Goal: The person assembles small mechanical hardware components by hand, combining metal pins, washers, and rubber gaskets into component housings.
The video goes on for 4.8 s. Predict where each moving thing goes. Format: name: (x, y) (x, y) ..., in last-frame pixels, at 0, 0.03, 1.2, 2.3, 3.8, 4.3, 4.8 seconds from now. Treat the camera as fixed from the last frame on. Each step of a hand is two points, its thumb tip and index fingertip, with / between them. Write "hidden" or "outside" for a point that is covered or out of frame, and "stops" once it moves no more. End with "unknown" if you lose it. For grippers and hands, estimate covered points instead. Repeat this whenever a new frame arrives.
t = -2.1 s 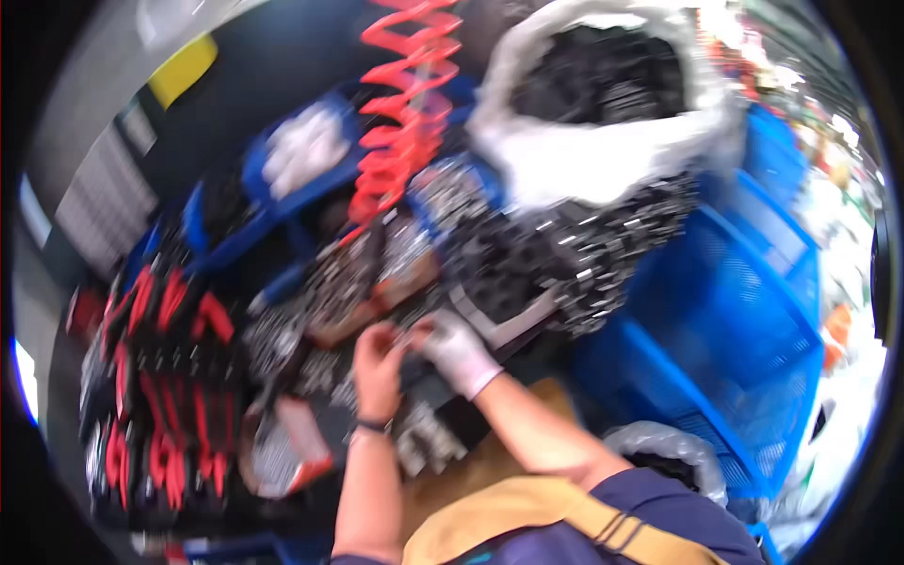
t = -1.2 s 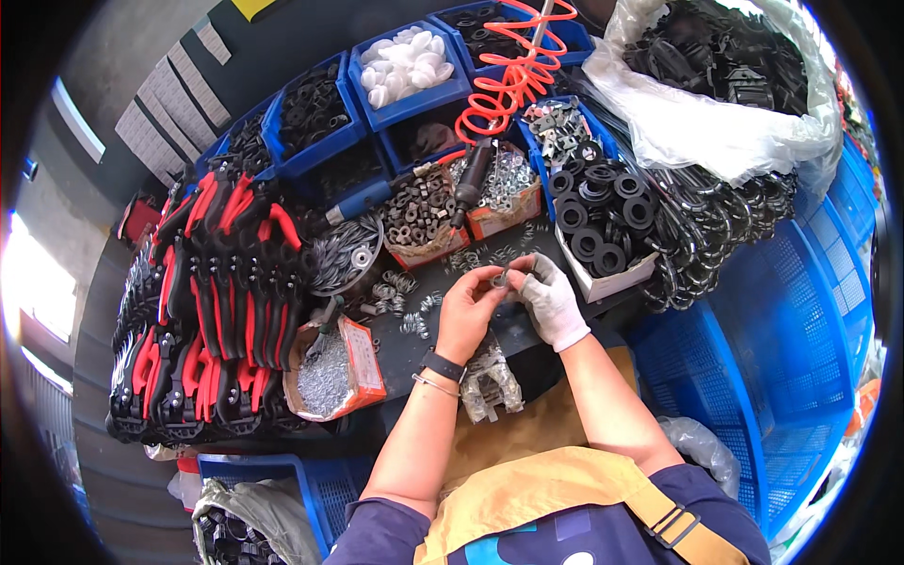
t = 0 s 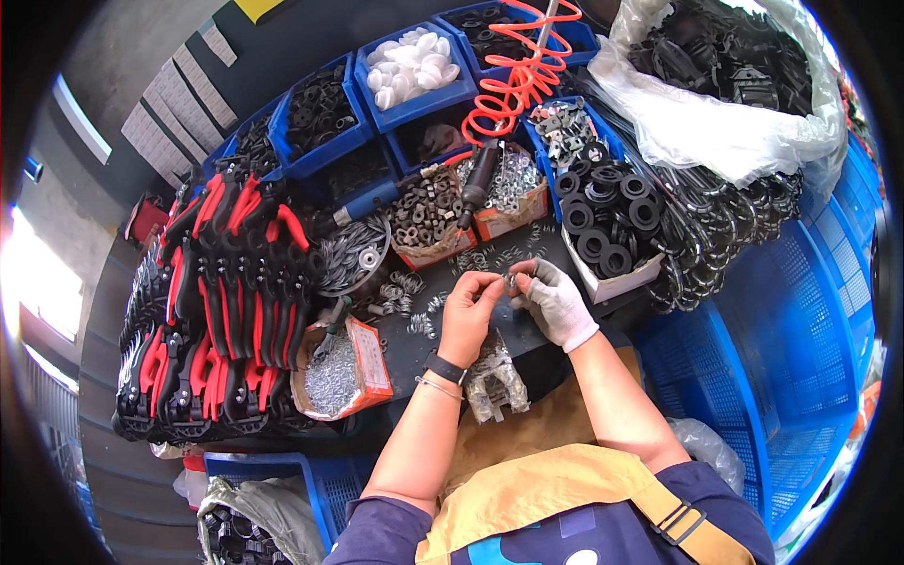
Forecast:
left hand: (502, 285)/(499, 281) (501, 285)/(498, 283) (507, 297)/(495, 268) (490, 286)/(495, 272) (480, 281)/(471, 266) (493, 278)/(495, 267) (513, 256)/(509, 282)
right hand: (521, 275)/(516, 271) (521, 276)/(516, 272) (518, 277)/(511, 271) (504, 313)/(501, 307) (511, 281)/(513, 277) (512, 266)/(508, 273) (524, 298)/(521, 297)

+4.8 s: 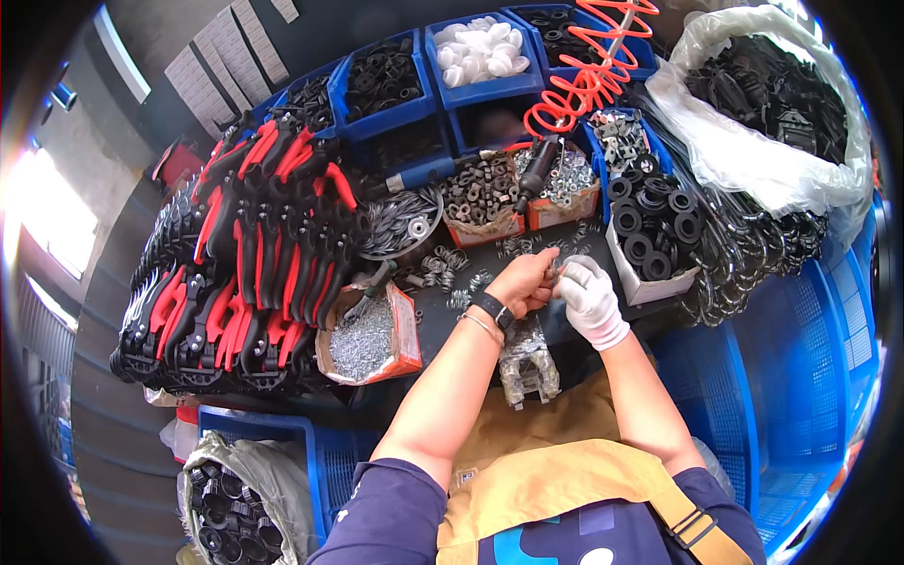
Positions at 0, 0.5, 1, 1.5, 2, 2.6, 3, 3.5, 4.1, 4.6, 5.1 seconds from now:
short chain of tangled metal springs: (480, 281) (480, 281) (480, 281) (480, 281) (477, 279) (491, 279) (497, 274) (506, 275) (509, 277) (518, 273) (527, 270)
left hand: (555, 250)/(549, 274) (477, 235)/(474, 228) (453, 301)/(440, 281) (494, 312)/(483, 281) (478, 291)/(472, 272) (493, 285)/(492, 262) (503, 282)/(494, 258) (497, 274)/(500, 279) (506, 262)/(498, 273) (518, 265)/(506, 243) (526, 275)/(526, 261)
right hand: (563, 290)/(562, 289) (550, 269)/(541, 253) (552, 240)/(554, 226) (507, 246)/(507, 236) (562, 301)/(564, 282) (517, 280)/(520, 257) (514, 265)/(508, 262) (516, 280)/(516, 268) (514, 278)/(515, 275) (540, 251)/(544, 246) (539, 252)/(535, 255)

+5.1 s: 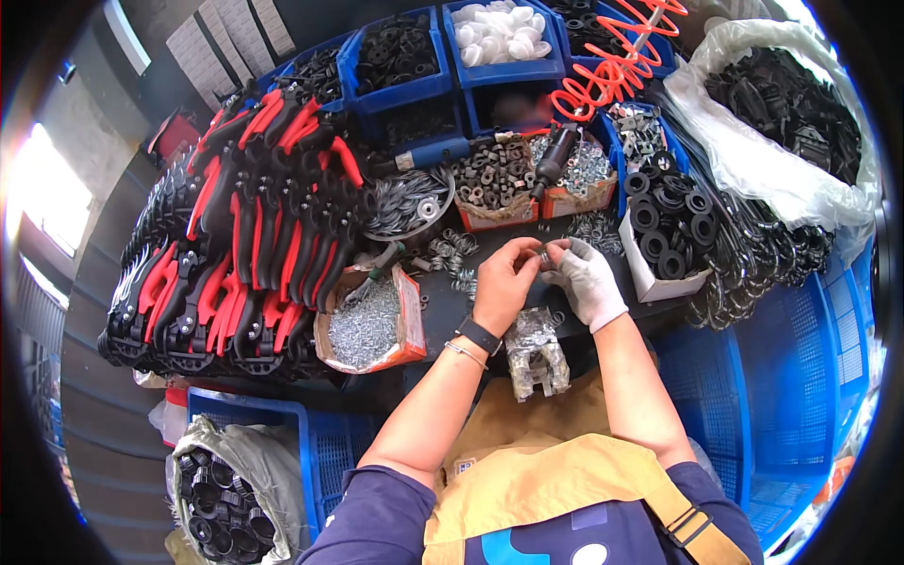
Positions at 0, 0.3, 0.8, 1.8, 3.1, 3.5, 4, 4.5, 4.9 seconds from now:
short chain of tangled metal springs: (465, 282) (465, 282) (465, 282) (465, 282) (465, 282) (465, 282) (465, 278) (519, 271) (542, 250)
left hand: (540, 263)/(541, 249) (544, 268)/(539, 259) (532, 261)/(534, 258) (533, 260)/(535, 266) (436, 237)/(434, 230) (427, 271)/(420, 258) (464, 303)/(461, 284) (511, 269)/(509, 256) (527, 245)/(522, 230)
right hand: (555, 241)/(550, 244) (556, 241)/(557, 248) (552, 262)/(552, 253) (551, 274)/(550, 266) (503, 265)/(508, 243) (565, 250)/(567, 229) (499, 288)/(512, 273) (527, 268)/(528, 265) (551, 242)/(553, 245)

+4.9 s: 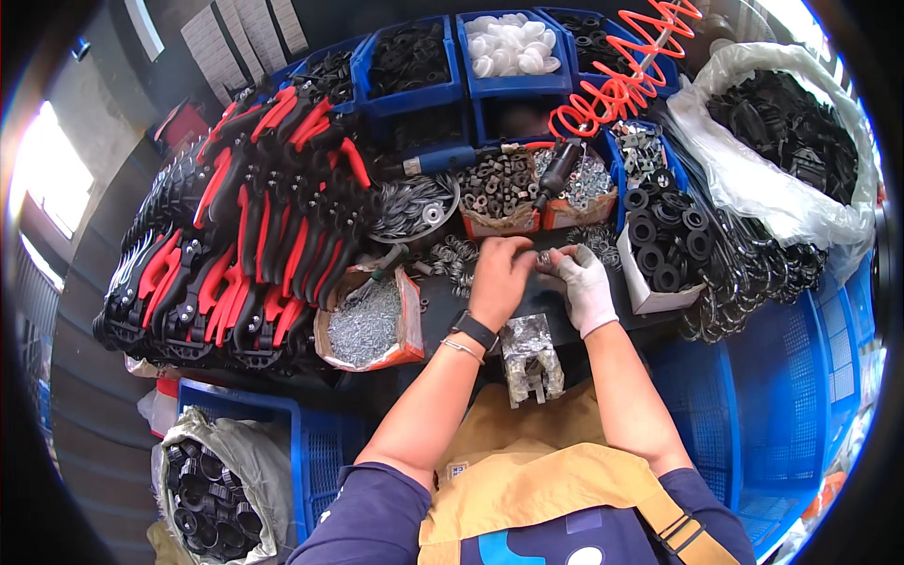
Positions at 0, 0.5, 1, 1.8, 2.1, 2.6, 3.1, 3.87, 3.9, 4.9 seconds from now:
left hand: (527, 254)/(522, 239) (530, 261)/(532, 258) (537, 262)/(538, 259) (530, 241)/(526, 250) (529, 235)/(534, 246) (532, 259)/(528, 242) (557, 262)/(556, 243) (546, 251)/(539, 250) (549, 255)/(539, 251) (470, 253)/(463, 243)
right hand: (551, 252)/(552, 255) (547, 264)/(550, 250) (550, 252)/(544, 261) (567, 257)/(564, 241) (553, 247)/(546, 252) (570, 264)/(569, 242) (562, 249)/(564, 256) (575, 261)/(573, 242) (579, 257)/(576, 237) (550, 264)/(549, 244)

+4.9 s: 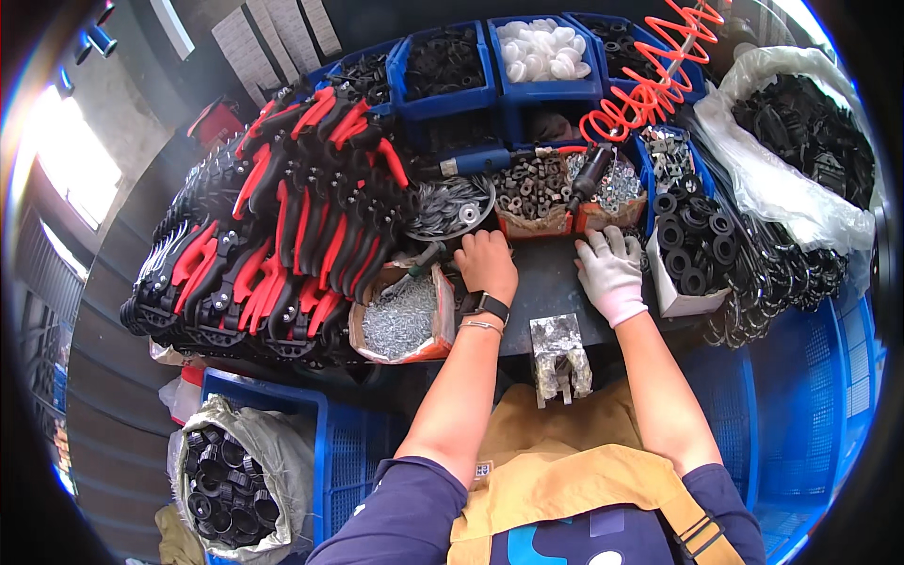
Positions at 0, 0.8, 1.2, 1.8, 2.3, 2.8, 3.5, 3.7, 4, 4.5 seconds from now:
large tangle of metal springs: hidden (517, 248) (541, 250) (562, 255) (564, 261) (570, 268) (573, 273) (574, 275) (569, 278) (559, 277)
left hand: (505, 253)/(499, 243) (504, 246)/(503, 243) (518, 231)/(516, 230) (539, 243)/(535, 235) (548, 251)/(546, 234) (551, 258)/(549, 245) (550, 259)/(549, 248) (547, 259)/(550, 259) (540, 252)/(549, 257) (548, 266)/(542, 251)
right hand: (583, 265)/(583, 245) (557, 266)/(554, 259) (570, 243)/(557, 242) (575, 233)/(570, 244) (572, 237)/(565, 246) (576, 242)/(571, 252) (575, 247)/(570, 257) (574, 249)/(571, 257) (567, 260)/(566, 261) (559, 285)/(569, 266)

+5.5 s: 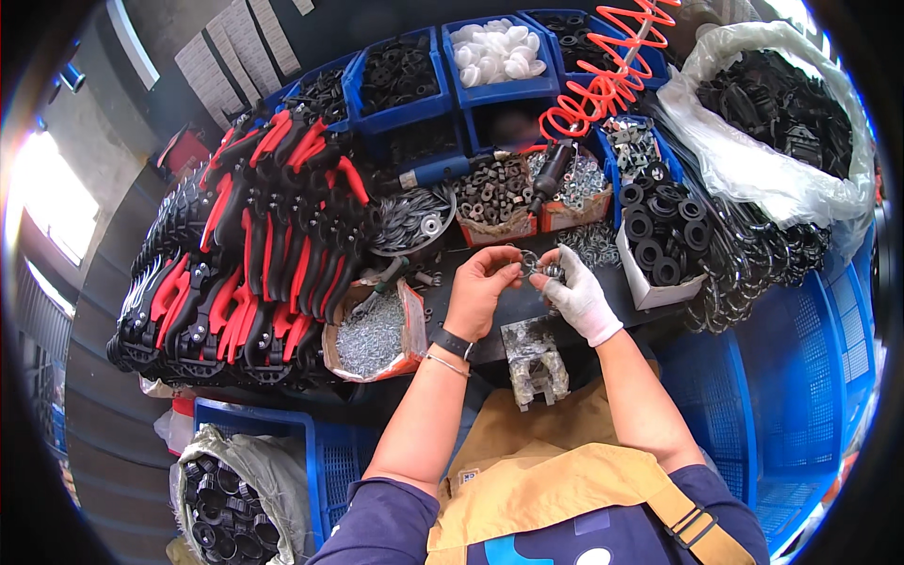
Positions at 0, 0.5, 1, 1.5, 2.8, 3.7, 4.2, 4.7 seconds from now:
large tangle of metal springs: (540, 267) (544, 272) (541, 280) (512, 312) hidden hidden hidden hidden
left hand: (515, 266)/(517, 252) (530, 270)/(523, 245) (520, 267)/(518, 250) (490, 281)/(506, 283) (510, 282)/(509, 274) (138, 423)/(140, 423) (140, 441)/(141, 437) (109, 380)/(107, 369)
right hand: (534, 281)/(542, 269) (536, 281)/(542, 269) (538, 293)/(540, 273) (511, 325)/(511, 309) (532, 300)/(531, 287) (595, 249)/(599, 232) (587, 254)/(593, 245) (540, 278)/(548, 267)

